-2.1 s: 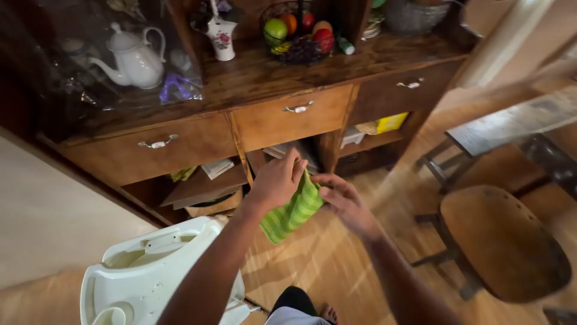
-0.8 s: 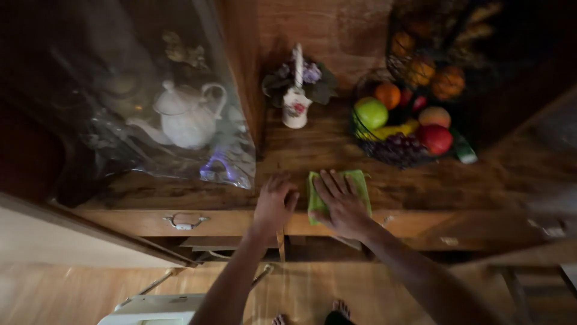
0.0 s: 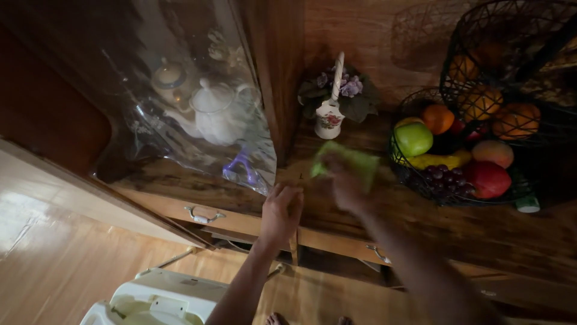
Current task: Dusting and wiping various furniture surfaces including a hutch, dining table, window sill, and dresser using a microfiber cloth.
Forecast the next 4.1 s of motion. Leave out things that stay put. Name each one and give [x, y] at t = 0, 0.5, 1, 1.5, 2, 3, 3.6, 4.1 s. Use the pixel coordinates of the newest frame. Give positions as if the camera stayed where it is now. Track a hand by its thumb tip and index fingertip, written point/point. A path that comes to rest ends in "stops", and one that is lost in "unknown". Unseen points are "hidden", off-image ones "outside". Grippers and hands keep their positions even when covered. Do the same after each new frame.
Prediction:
green microfiber cloth: [346, 166] [372, 156] [356, 179] [355, 181] [359, 189] [365, 204] [402, 215] [281, 188]
white ceramic basket vase with purple flowers: [330, 114] [330, 114] [326, 117] [319, 106] [328, 99] [315, 122] [326, 131] [326, 131]
clear plastic sheet cover: [189, 99] [189, 99] [189, 99] [189, 99] [189, 99] [189, 99] [189, 99] [179, 89]
left hand: [298, 197]/[299, 191] [314, 162]/[312, 152] [335, 138]/[315, 123] [343, 117]/[318, 107] [343, 125]/[321, 99] [331, 141]/[307, 121] [299, 196]/[285, 173] [245, 182]/[227, 160]
right hand: [326, 184]/[322, 160] [355, 142]/[363, 140] [333, 192]/[339, 169] [336, 200]/[341, 172] [316, 104]/[350, 108] [353, 234]/[345, 214] [388, 235]/[381, 206] [284, 221]/[280, 210]

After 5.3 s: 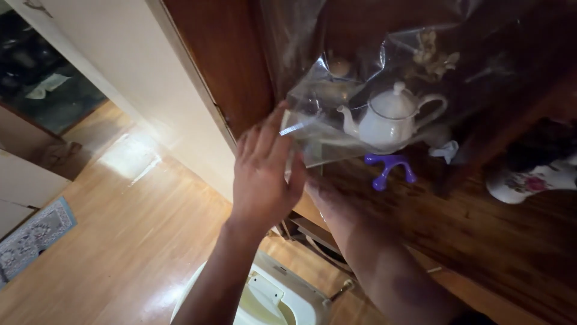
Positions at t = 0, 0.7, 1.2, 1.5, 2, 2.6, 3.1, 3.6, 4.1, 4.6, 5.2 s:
green microfiber cloth: hidden [470, 271] outside outside [534, 267] [458, 212] [479, 244] [528, 253] outside outside outside
clear plastic sheet cover: [370, 81] [458, 90] [510, 124] stops
left hand: [293, 153]/[291, 137] [387, 251]/[382, 209] [453, 305]/[454, 264] [469, 315]/[463, 272] [471, 291]/[466, 266] [463, 297]/[463, 274] [454, 290]/[454, 280] [482, 286]/[480, 276] outside outside outside
right hand: [283, 175]/[284, 155] [458, 303]/[446, 272] outside/[548, 304] outside/[557, 296] [506, 280]/[507, 263] [460, 234]/[459, 221] [458, 271]/[461, 239] [492, 273]/[485, 246] outside outside outside

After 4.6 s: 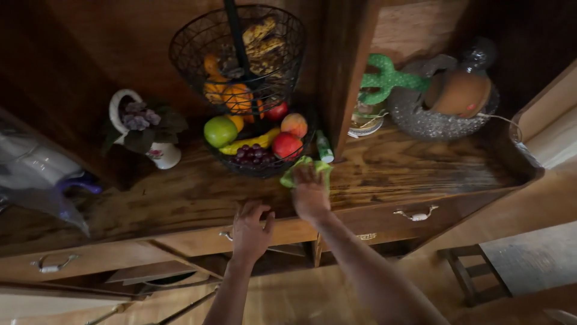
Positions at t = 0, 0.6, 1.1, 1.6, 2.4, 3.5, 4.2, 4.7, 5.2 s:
green microfiber cloth: [307, 174] [380, 172] [405, 154] [477, 162] [363, 166] [297, 191] [333, 189] [335, 193] [322, 160]
small green bottle: [324, 148] [324, 148] [325, 145] [323, 142] [324, 146] [328, 140] [328, 140] [331, 141] [317, 125]
left hand: [271, 213]/[268, 208] [282, 200]/[282, 194] [325, 163]/[321, 149] [329, 154]/[316, 147] [331, 155]/[313, 142] [254, 158]/[253, 154] [243, 172]/[243, 175] [325, 143]/[328, 123] [316, 133]/[309, 116]
right hand: [296, 191]/[296, 168] [375, 192]/[374, 172] [396, 181]/[392, 169] [471, 184]/[468, 166] [363, 190]/[352, 167] [298, 217]/[283, 195] [340, 213]/[328, 198] [324, 213]/[319, 190] [323, 134]/[319, 118]

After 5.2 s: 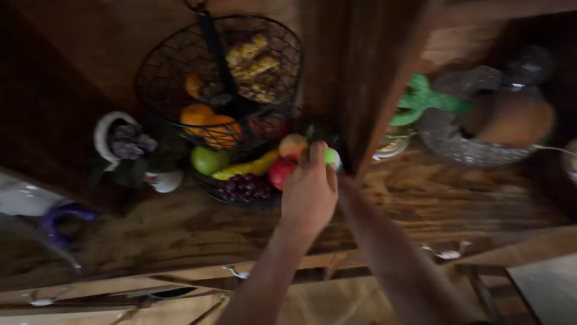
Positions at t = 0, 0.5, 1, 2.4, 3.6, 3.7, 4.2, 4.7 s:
green microfiber cloth: [334, 187] [321, 153] [508, 208] [425, 317] outside outside outside hidden
small green bottle: [332, 160] [302, 185] [335, 190] [338, 192] hidden hidden hidden hidden
left hand: [330, 170]/[321, 148] [302, 190]/[291, 168] [337, 191]/[325, 177] [430, 309]/[425, 294] outside outside outside outside
right hand: [336, 160]/[333, 142] [306, 203]/[304, 191] [487, 237]/[484, 200] outside/[455, 308] outside outside outside unknown

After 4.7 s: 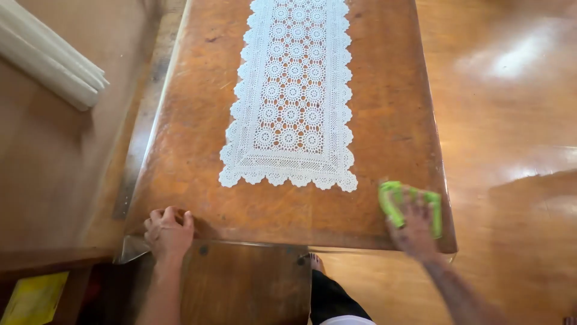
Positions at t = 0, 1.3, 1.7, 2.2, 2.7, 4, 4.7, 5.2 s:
green microfiber cloth: [410, 208] [336, 127] [364, 223] [374, 210] [423, 150] [406, 118] [402, 129] outside
left hand: [190, 213]/[181, 212] [154, 241]/[153, 224] [189, 226]/[188, 216] [330, 224]/[325, 212] [362, 205]/[321, 195] [356, 193]/[335, 202] [391, 184]/[369, 187] [398, 178]/[380, 191]
right hand: [385, 218]/[389, 193] [316, 144]/[319, 117] [350, 247]/[341, 216] [366, 232]/[366, 202] [420, 174]/[404, 153] [418, 128]/[400, 129] [415, 139]/[400, 138] outside

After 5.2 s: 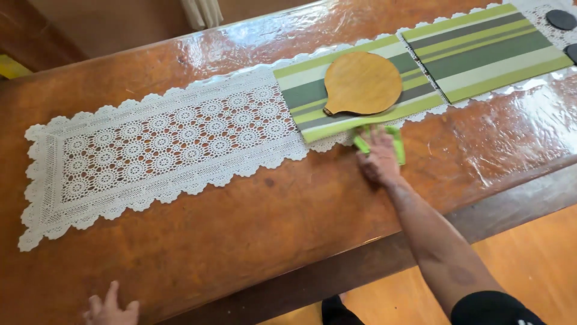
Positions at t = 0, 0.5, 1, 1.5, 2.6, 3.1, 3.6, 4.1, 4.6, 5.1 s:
green microfiber cloth: [380, 144] [296, 224] [317, 181] [460, 125] [476, 113] outside outside outside outside outside
left hand: [136, 297]/[112, 279] [203, 237]/[179, 228] [240, 205]/[221, 193] [281, 205]/[262, 193] [391, 145]/[377, 132] [441, 122]/[428, 109] [540, 56]/[535, 44] [470, 25]/[461, 15] [469, 24]/[455, 19] [465, 24]/[456, 17]
right hand: [353, 157]/[354, 138] [295, 243]/[276, 217] [310, 200]/[301, 176] [442, 144]/[441, 120] [456, 123]/[463, 102] [567, 108]/[574, 84] outside outside outside [481, 8]/outside

